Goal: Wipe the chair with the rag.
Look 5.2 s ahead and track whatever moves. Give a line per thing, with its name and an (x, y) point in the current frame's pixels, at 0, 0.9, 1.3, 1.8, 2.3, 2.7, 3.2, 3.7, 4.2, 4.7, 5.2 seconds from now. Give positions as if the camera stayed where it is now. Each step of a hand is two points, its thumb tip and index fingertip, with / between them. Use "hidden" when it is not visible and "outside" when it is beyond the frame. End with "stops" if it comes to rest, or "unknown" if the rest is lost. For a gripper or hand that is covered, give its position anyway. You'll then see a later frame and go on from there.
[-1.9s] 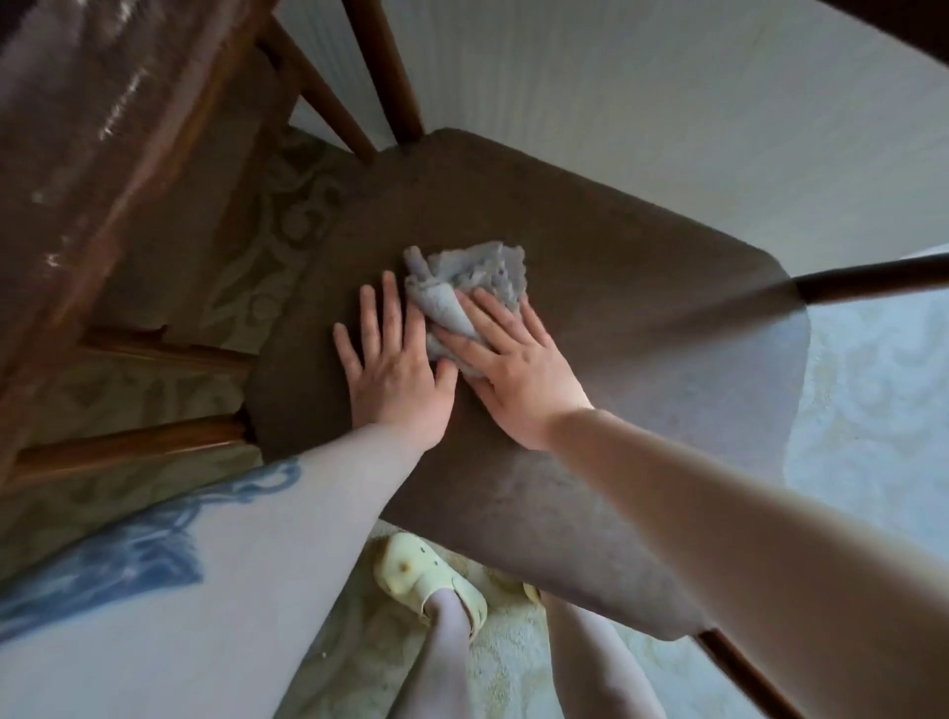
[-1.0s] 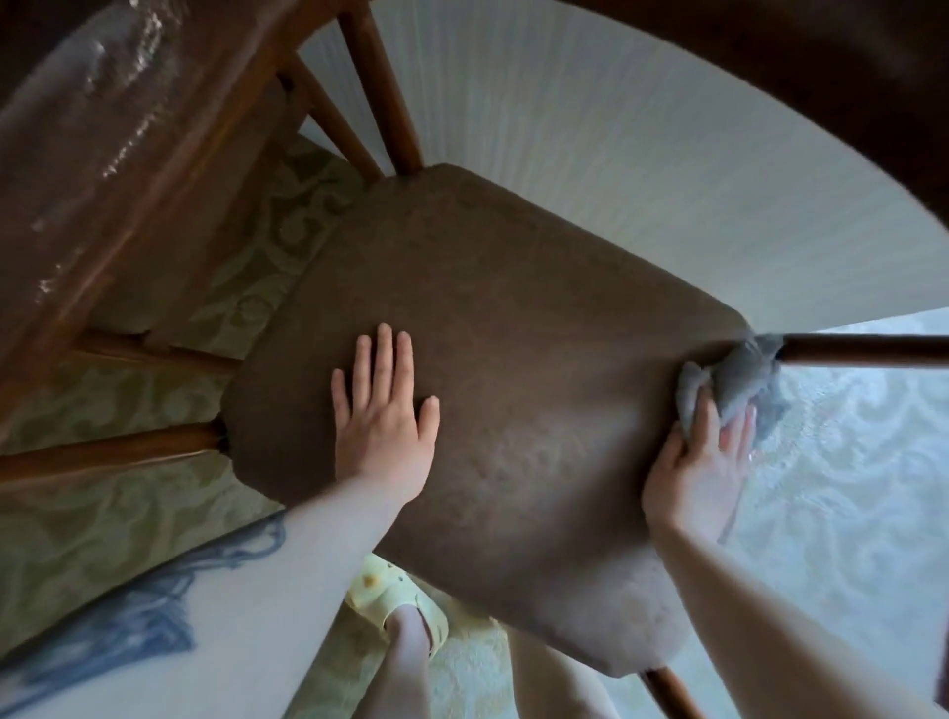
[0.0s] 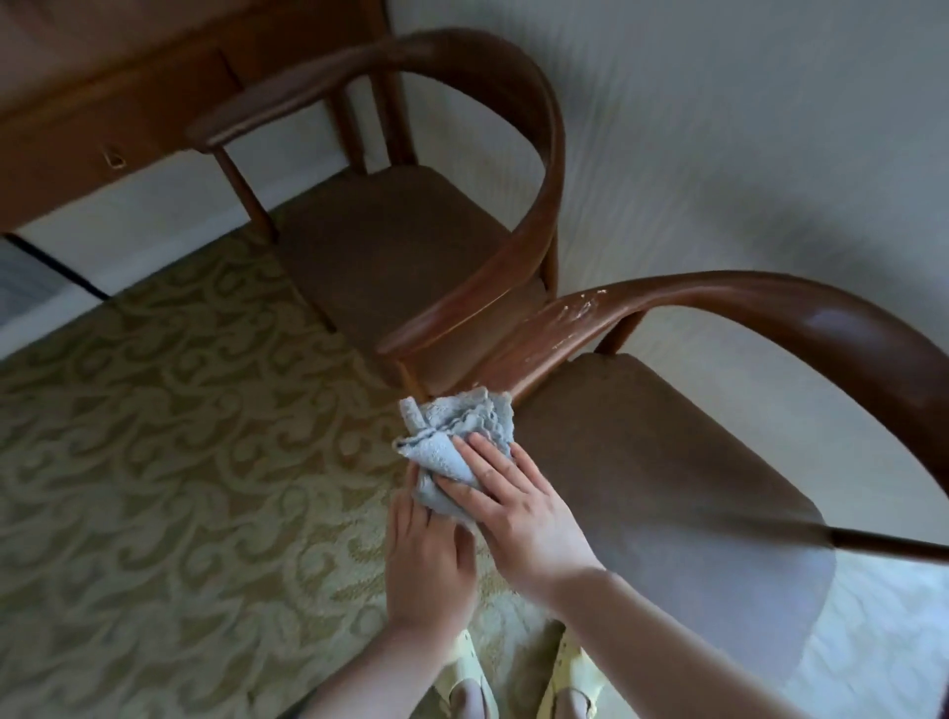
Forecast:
grey rag: (457, 440) (551, 324) (547, 316) (543, 302) (613, 280) (656, 269) (652, 273) (625, 279) (612, 278) (605, 279) (599, 280)
left hand: (457, 531)/(448, 479) (504, 351)/(489, 319) (508, 357)/(489, 326) (509, 370)/(489, 323) (520, 357)/(504, 321) (551, 325)/(550, 292) (573, 313)/(573, 279) (580, 314)/(569, 288) (576, 312)/(561, 289) stops
right hand: (476, 520)/(436, 471) (542, 373)/(526, 323) (526, 364)/(516, 332) (510, 335)/(500, 301) (581, 308)/(595, 261) (621, 288)/(631, 254) (609, 313)/(616, 271) (589, 303)/(588, 269) (588, 299)/(595, 261) (585, 299)/(582, 277) (588, 290)/(595, 279)

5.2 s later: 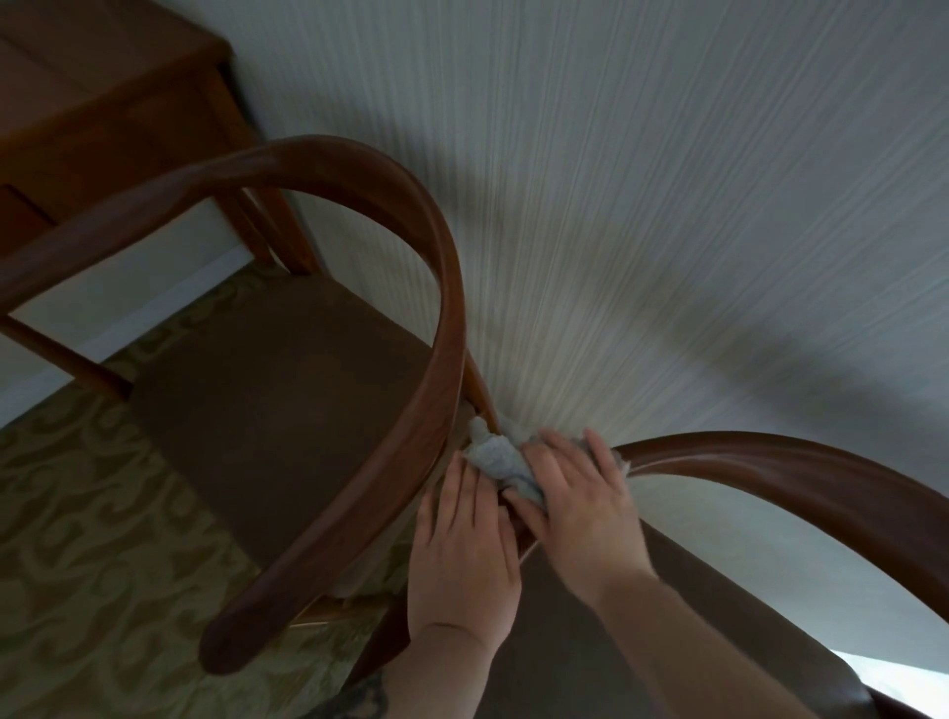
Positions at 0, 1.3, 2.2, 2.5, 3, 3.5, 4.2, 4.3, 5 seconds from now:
grey rag: (526, 463) (749, 432) outside (894, 453) (819, 481) (820, 475) outside outside (748, 423)
left hand: (499, 516)/(481, 470) (595, 541)/(600, 473) (704, 493)/(710, 421) (706, 487)/(717, 421) (562, 522)/(576, 468) (566, 523)/(562, 469) (812, 493)/(837, 431) (792, 494)/(820, 434) (638, 472)/(620, 426)
right hand: (513, 487)/(522, 456) (741, 468)/(768, 428) outside (878, 461)/(895, 460) (770, 502)/(818, 494) (780, 470)/(815, 479) outside (926, 503)/outside (653, 416)/(649, 421)

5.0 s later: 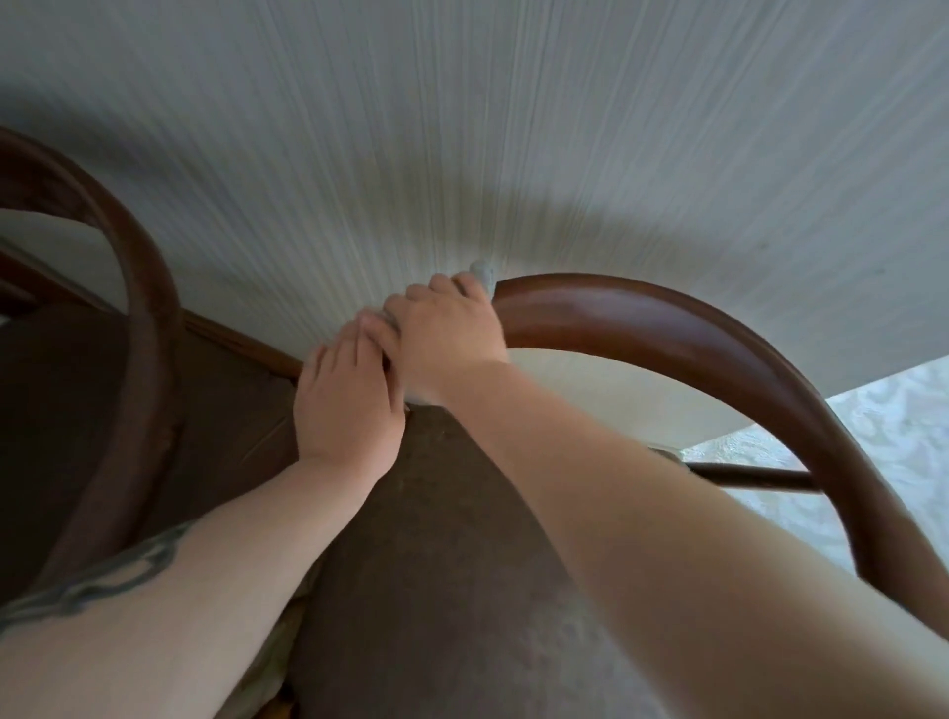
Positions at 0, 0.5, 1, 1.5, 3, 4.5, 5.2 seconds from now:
grey rag: (472, 282) (802, 420) (578, 267) (445, 290) (569, 268) outside (763, 349)
left hand: (391, 371)/(372, 334) (570, 299)/(583, 252) (446, 328)/(442, 286) (324, 416)/(307, 395) (473, 349)/(439, 290) outside (629, 342)/(638, 277)
right hand: (373, 309)/(393, 317) (861, 403)/(822, 430) (596, 259)/(595, 260) (459, 263)/(476, 276) (591, 260)/(603, 270) outside (775, 354)/(765, 346)

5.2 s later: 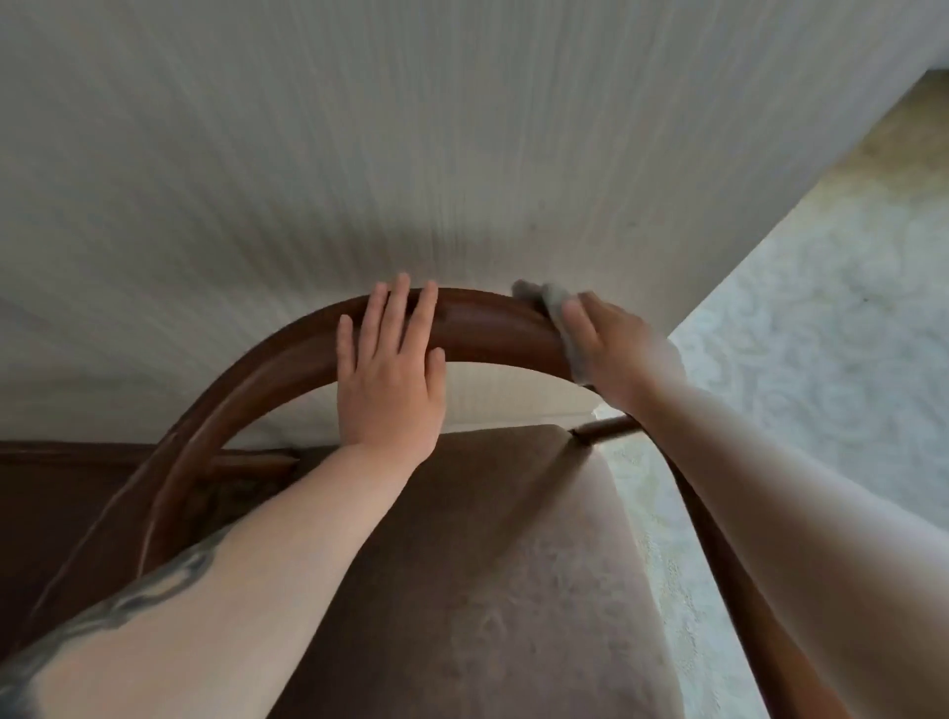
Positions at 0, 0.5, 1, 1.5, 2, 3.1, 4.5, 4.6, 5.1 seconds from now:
grey rag: (559, 319) (425, 290) (103, 510) (44, 563) outside outside outside outside outside
left hand: (432, 348)/(422, 285) (223, 408)/(215, 385) (29, 665)/(25, 656) (0, 690)/(6, 661) outside outside outside outside/(5, 502) outside
right hand: (564, 322)/(565, 314) (443, 274)/(460, 281) (43, 600)/(72, 567) outside/(31, 622) outside outside outside outside outside

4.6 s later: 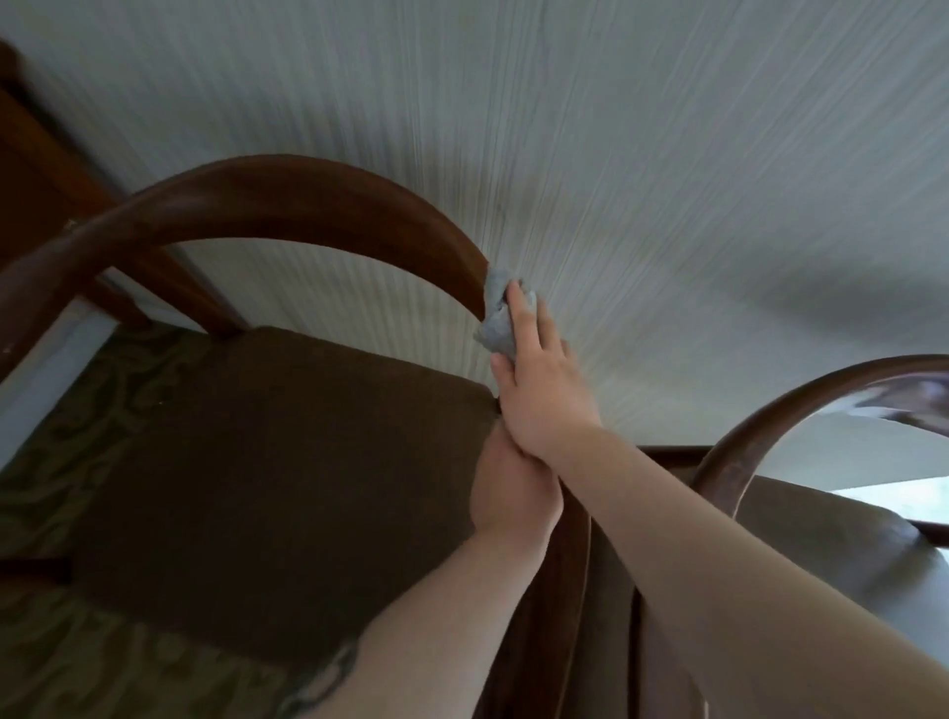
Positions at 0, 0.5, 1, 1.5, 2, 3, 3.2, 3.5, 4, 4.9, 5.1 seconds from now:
grey rag: (501, 311) (528, 366) (405, 196) (498, 294) (475, 245) (23, 271) outside outside (75, 224) (407, 189) (517, 299)
left hand: (536, 430)/(535, 421) (552, 406)/(533, 403) (563, 434)/(501, 360) (408, 239)/(417, 176) (242, 213)/(218, 159) outside outside outside (47, 245)/(50, 230) (378, 197)/(380, 150) (458, 260)/(458, 209)
right hand: (496, 348)/(519, 277) (526, 372)/(525, 325) (394, 169)/(423, 182) (475, 305)/(520, 285) (455, 236)/(480, 226) outside outside outside (52, 225)/(74, 218) (405, 167)/(426, 190) (509, 300)/(533, 302)

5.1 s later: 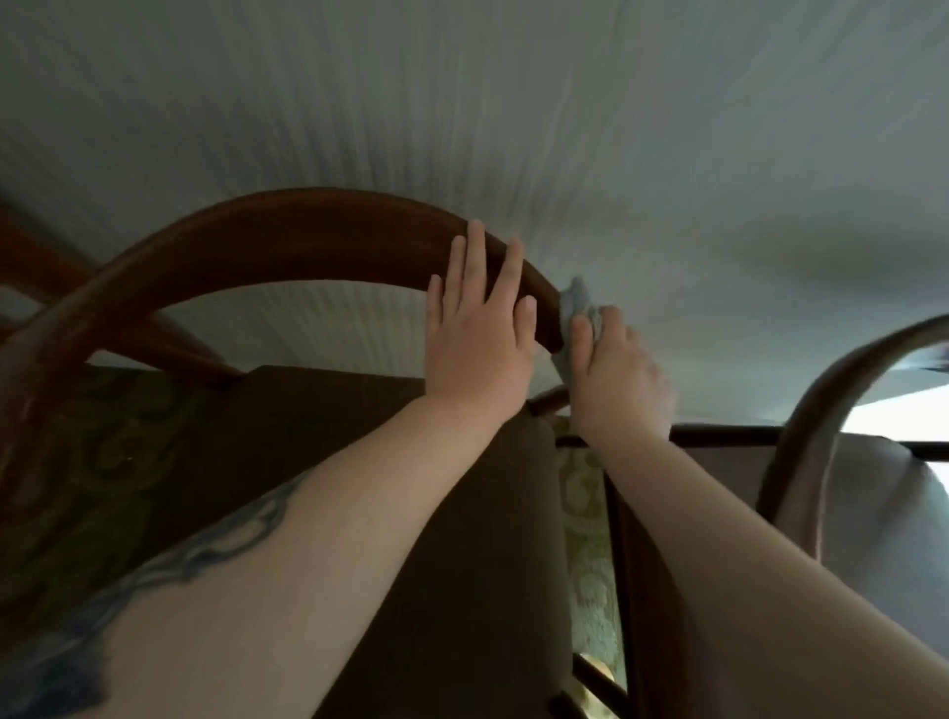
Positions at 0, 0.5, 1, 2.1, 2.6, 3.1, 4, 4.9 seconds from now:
grey rag: (578, 316) (694, 661) (699, 556) (154, 264) outside outside (382, 200) hidden
left hand: (526, 289)/(512, 230) (670, 455)/(652, 391) (667, 452)/(653, 391) (9, 358)/(3, 331) outside outside (248, 262)/(179, 185) unknown
right hand: (575, 320)/(591, 315) (657, 673)/(685, 626) (700, 566)/(697, 526) (19, 303)/(53, 286) outside outside (368, 221)/(418, 189) unknown

